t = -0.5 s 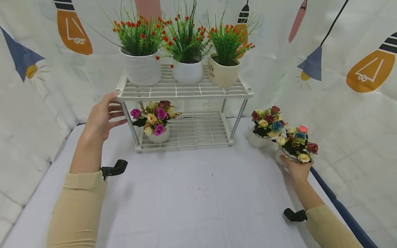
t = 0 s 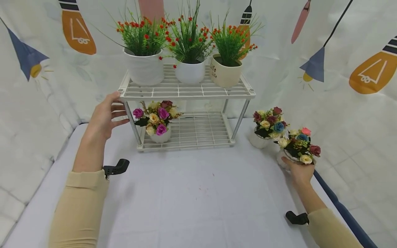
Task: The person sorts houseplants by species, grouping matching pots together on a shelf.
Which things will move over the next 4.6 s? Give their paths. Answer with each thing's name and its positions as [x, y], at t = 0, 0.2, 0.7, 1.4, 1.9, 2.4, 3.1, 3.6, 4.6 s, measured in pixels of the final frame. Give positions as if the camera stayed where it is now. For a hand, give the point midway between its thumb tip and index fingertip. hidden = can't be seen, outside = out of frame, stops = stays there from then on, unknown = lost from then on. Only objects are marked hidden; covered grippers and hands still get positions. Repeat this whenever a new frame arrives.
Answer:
white pot of mixed roses with a coral-pink bloom: [297, 150] [296, 152] [287, 146] [247, 139] [217, 128] [198, 122] [187, 120] stops
right hand: [293, 156] [293, 158] [281, 156] [239, 148] [212, 135] [192, 126] [180, 125] [185, 131] [260, 142]

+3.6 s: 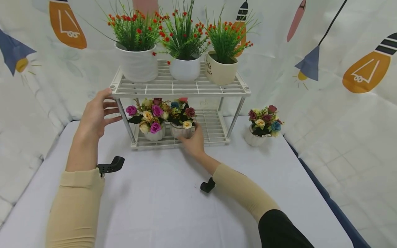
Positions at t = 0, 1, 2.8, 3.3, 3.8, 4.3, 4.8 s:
white pot of burgundy, yellow and blue roses: [262, 126] [262, 126] [262, 126] [264, 130] [258, 134] [233, 130] [214, 123]
right hand: [180, 129] [255, 141] [259, 128] [258, 132] [247, 137] [221, 135] [204, 126]

